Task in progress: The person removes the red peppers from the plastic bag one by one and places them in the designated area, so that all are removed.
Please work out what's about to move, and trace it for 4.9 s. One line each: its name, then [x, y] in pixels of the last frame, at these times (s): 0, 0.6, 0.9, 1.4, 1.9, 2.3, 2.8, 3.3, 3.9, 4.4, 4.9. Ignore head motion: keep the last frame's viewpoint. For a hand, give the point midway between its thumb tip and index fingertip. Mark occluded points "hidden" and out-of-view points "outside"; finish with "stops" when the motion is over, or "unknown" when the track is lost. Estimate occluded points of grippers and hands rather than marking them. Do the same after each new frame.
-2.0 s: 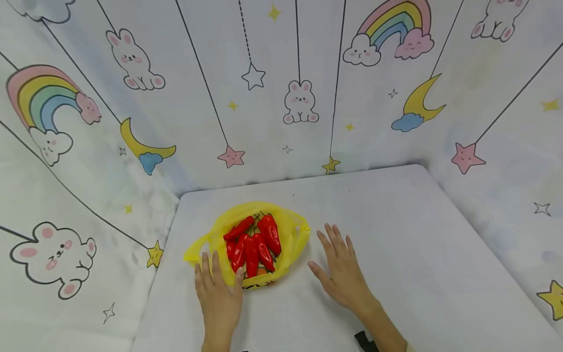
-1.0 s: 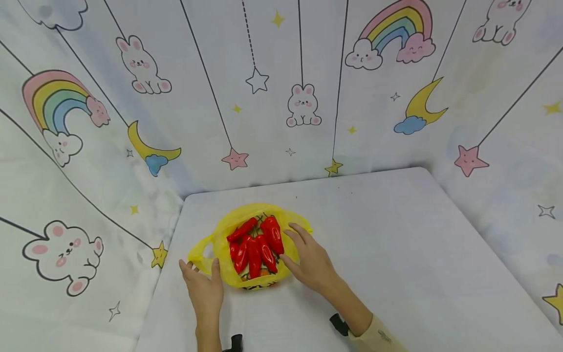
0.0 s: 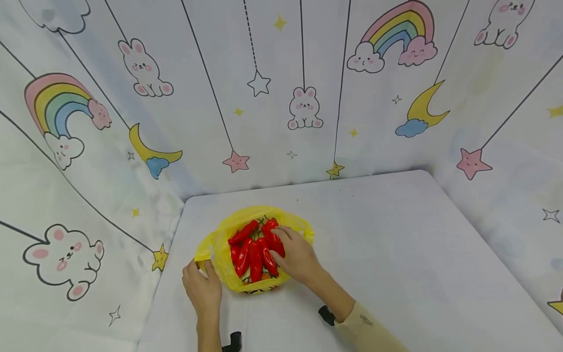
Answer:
red pepper: [274, 238] [273, 235] [273, 236] [273, 235] [273, 235] [274, 236] [274, 237] [278, 237] [283, 239] [291, 232] [301, 226]
left hand: [203, 262] [206, 261] [206, 261] [206, 262] [207, 261] [208, 261] [209, 261] [209, 261] [210, 260] [213, 259] [215, 256]
right hand: [273, 245] [275, 241] [276, 240] [278, 238] [277, 240] [277, 241] [278, 243] [282, 244] [286, 244] [294, 238] [304, 231]

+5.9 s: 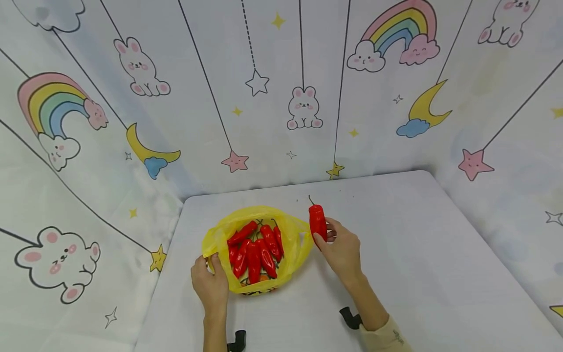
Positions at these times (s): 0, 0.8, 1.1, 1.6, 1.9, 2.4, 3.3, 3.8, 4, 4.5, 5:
red pepper: [318, 224] [337, 222] [342, 221] [350, 221] [353, 222] stops
right hand: [322, 228] [340, 224] [345, 224] [354, 223] [358, 224] [362, 226] [363, 224] [364, 215] [359, 213] [345, 212] [332, 216]

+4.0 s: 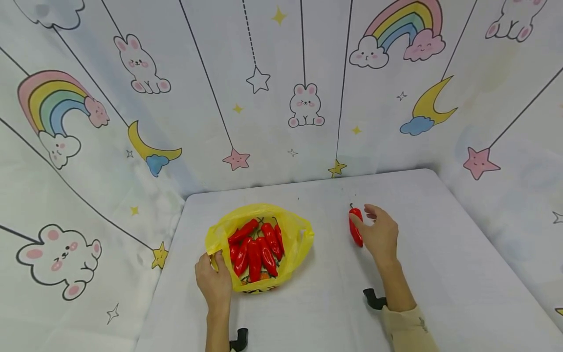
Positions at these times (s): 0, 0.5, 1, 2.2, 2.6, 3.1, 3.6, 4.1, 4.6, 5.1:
right hand: [361, 212] [346, 211] [333, 215] [294, 234] [284, 239] [272, 250] [267, 252] [261, 257] [261, 260] [258, 267]

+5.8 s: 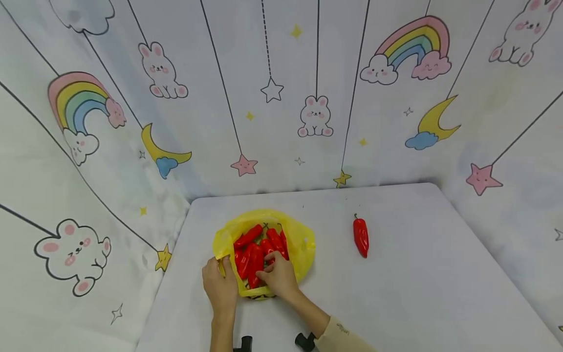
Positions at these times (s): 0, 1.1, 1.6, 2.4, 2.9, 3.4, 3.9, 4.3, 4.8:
red pepper: [256, 265] [254, 265] [256, 264] [263, 259] [270, 254] [279, 248] [290, 244] [296, 242] [308, 239]
right hand: [262, 268] [260, 271] [263, 267] [269, 262] [276, 259] [287, 252] [298, 248] [304, 246] [315, 242]

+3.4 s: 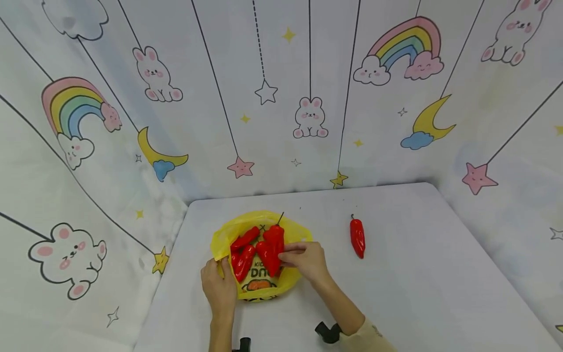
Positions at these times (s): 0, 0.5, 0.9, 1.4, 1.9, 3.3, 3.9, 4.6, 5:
red pepper: [274, 249] [286, 246] [291, 245] [301, 242] [311, 241] [339, 242] [345, 242] stops
right hand: [282, 254] [293, 250] [299, 248] [310, 243] [321, 242] [348, 244] [355, 244] [359, 240] [362, 238]

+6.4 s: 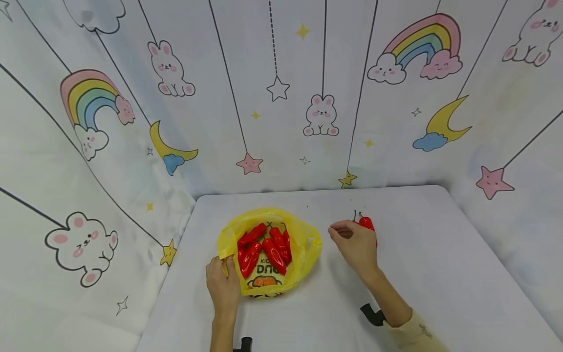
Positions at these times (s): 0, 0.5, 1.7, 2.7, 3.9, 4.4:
right hand: [332, 230] [323, 231] [294, 230] [277, 238] [268, 247] [267, 250]

